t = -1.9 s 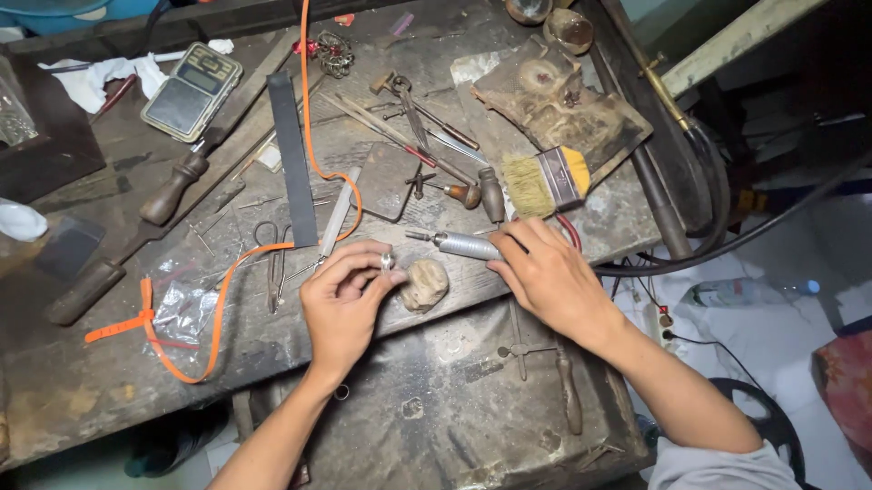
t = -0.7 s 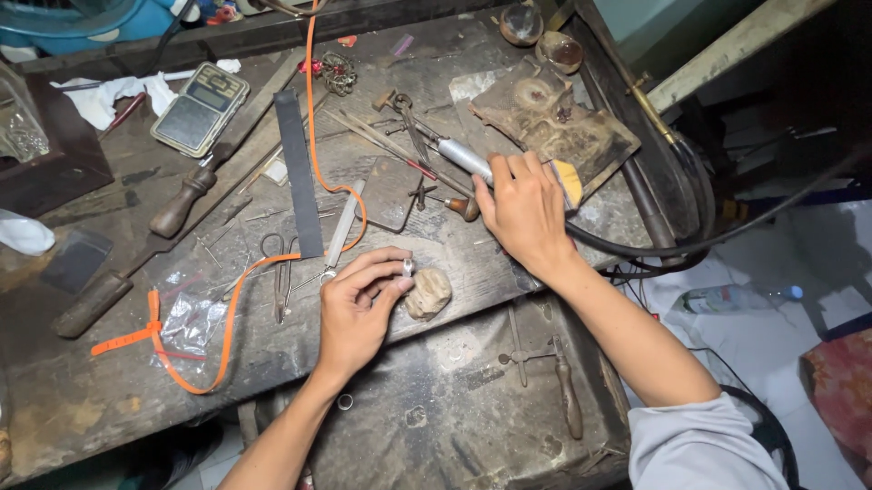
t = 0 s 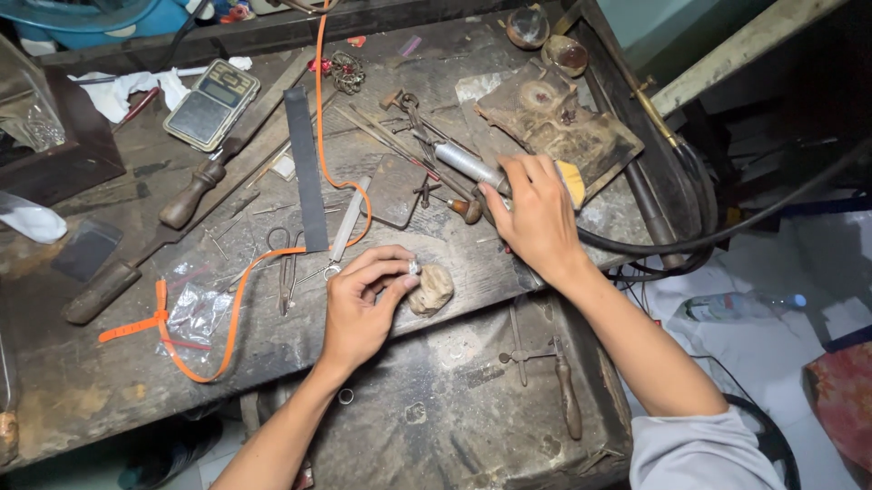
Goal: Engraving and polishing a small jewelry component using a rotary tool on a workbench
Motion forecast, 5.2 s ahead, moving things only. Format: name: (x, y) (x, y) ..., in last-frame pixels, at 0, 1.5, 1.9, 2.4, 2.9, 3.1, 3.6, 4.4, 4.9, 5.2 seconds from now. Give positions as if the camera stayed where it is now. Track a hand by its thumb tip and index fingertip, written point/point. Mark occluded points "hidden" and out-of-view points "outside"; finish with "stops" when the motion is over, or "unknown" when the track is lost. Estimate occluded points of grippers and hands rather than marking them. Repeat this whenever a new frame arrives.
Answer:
small silver ring: (413, 267) (415, 265) (417, 266) (418, 266) (417, 261) (420, 263) (427, 267) (437, 266) stops
wooden-handled engraving tool: (485, 201) (485, 201) (485, 201) (485, 201) (485, 201) (482, 221) (479, 236) (483, 287) stops
left hand: (415, 276)/(415, 270) (415, 274)/(413, 257) (413, 275)/(415, 262) (414, 275)/(416, 262) (413, 270)/(414, 259) (419, 271)/(418, 259) (427, 275)/(425, 254) (431, 268)/(439, 255) stops
right hand: (485, 187)/(498, 164) (517, 253)/(513, 243) (494, 243)/(505, 224) (494, 245)/(507, 227) (501, 238)/(502, 228) (489, 243)/(491, 229) (481, 244)/(472, 229) (462, 287)/(444, 271) stops

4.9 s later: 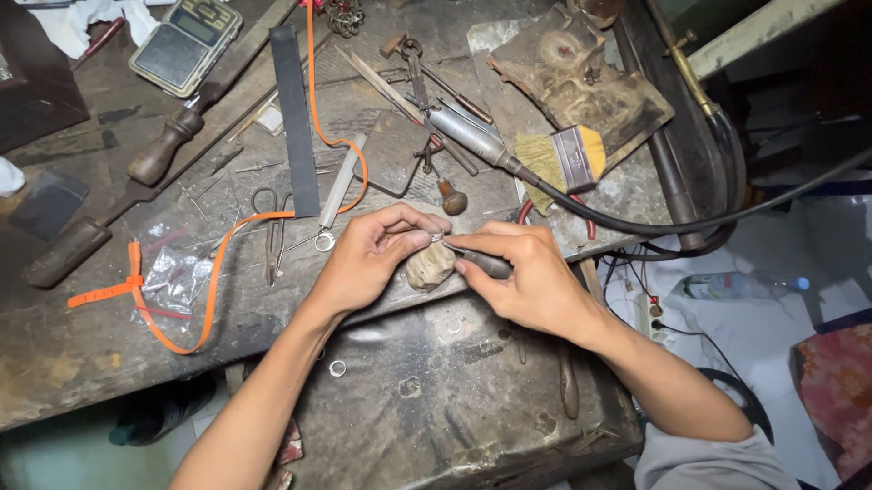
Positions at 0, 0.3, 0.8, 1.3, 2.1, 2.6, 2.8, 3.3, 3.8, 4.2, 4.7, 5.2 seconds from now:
wooden-handled engraving tool: (486, 263) (485, 261) (484, 258) (485, 257) (484, 256) (483, 255) (483, 255) (485, 256) (484, 254) (475, 250) (472, 244) (478, 239)
right hand: (462, 264)/(446, 246) (460, 258)/(445, 245) (459, 250)/(442, 241) (459, 251)/(443, 241) (459, 249)/(441, 237) (458, 247)/(439, 236) (458, 247)/(439, 237) (460, 248)/(441, 238) (459, 248)/(444, 240) (458, 244)/(461, 249) (463, 251)/(470, 255) (453, 244)/(462, 252)

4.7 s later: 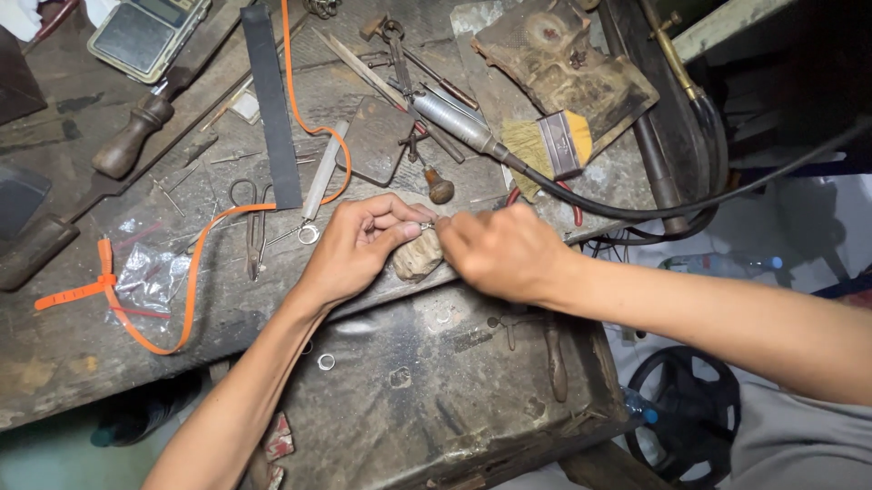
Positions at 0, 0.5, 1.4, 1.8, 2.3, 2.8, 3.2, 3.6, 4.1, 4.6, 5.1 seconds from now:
wooden-handled engraving tool: (461, 234) (467, 229) hidden hidden (459, 229) (464, 214) (464, 226) (456, 240) (466, 247) stops
right hand: (451, 241)/(459, 245) (441, 235)/(451, 242) (454, 251)/(442, 227) (457, 249)/(447, 229) (442, 241)/(455, 244) (434, 225)/(444, 234) (438, 229)/(448, 237) (446, 242)/(459, 246) (443, 237)/(430, 233) stops

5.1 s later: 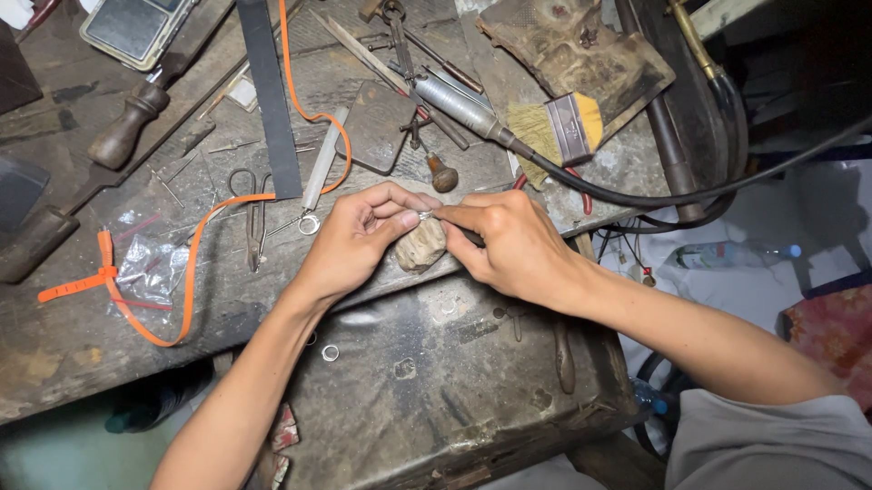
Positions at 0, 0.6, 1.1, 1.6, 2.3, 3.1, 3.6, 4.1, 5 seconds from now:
wooden-handled engraving tool: (471, 235) (465, 232) (466, 231) (462, 233) (469, 232) (470, 233) (462, 230) (467, 219) (456, 215)
right hand: (447, 225)/(430, 220) (449, 225)/(450, 228) (443, 224)/(446, 231) (445, 228)/(457, 236) (444, 225)/(448, 232) (447, 223)/(447, 231) (446, 229)/(462, 237) (437, 227)/(449, 231) (444, 223)/(461, 224)

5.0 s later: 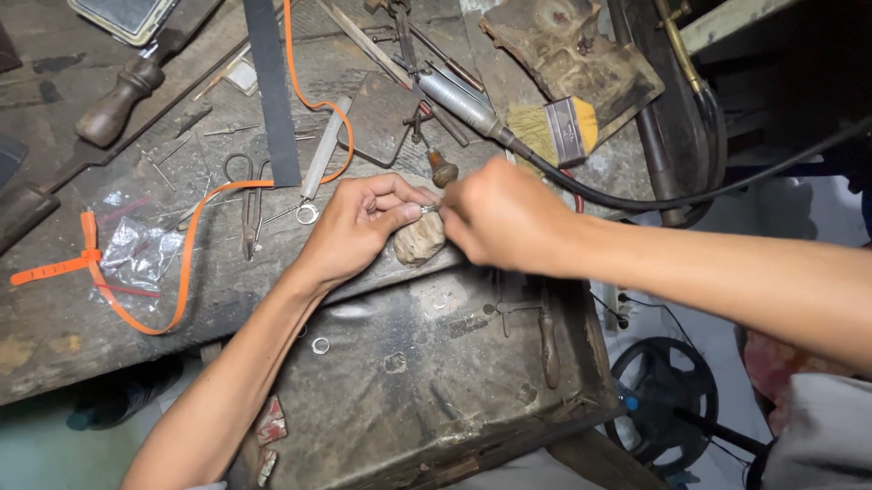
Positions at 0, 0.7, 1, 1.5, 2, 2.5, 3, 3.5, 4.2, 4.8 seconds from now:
small silver ring: (426, 208) (426, 209) (426, 209) (427, 209) (427, 210) (427, 208) (425, 211) (424, 204) (411, 189) (421, 203)
wooden-handled engraving tool: (458, 211) hidden hidden hidden hidden (468, 204) (477, 216) (489, 230) (484, 222) (483, 225)
left hand: (420, 210)/(432, 200) (419, 210)/(432, 200) (418, 209)/(431, 200) (421, 209)/(434, 199) (418, 209)/(433, 201) (419, 210)/(433, 201) (418, 210)/(431, 201) (416, 200)/(430, 192) (418, 204)/(422, 171) (413, 206)/(431, 189)
right hand: (447, 218)/(462, 220) (463, 223)/(462, 214) (463, 224)/(463, 222) (457, 233)/(453, 214) (456, 218)/(476, 218) (442, 216)/(451, 228) (461, 223)/(457, 217) (465, 223)/(446, 205) (461, 216)/(446, 198) (457, 217)/(440, 205)

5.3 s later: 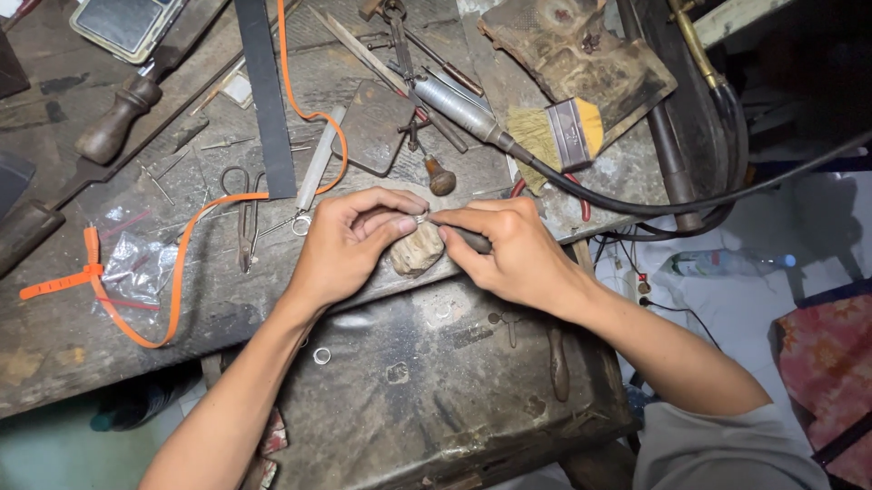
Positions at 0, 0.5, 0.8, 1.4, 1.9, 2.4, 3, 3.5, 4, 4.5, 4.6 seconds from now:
wooden-handled engraving tool: (471, 238) (473, 239) (472, 238) (469, 235) (473, 220) (466, 222) (458, 224) (461, 221) (465, 212) (469, 203) hidden
right hand: (444, 229)/(426, 223) (443, 229)/(426, 223) (442, 228)/(423, 223) (445, 228)/(440, 229) (441, 222)/(445, 225) (464, 234)/(461, 234) (438, 240)/(452, 236) (432, 227)/(442, 224) (449, 245)/(439, 228) (438, 220)/(451, 225) (459, 234)/(445, 227)

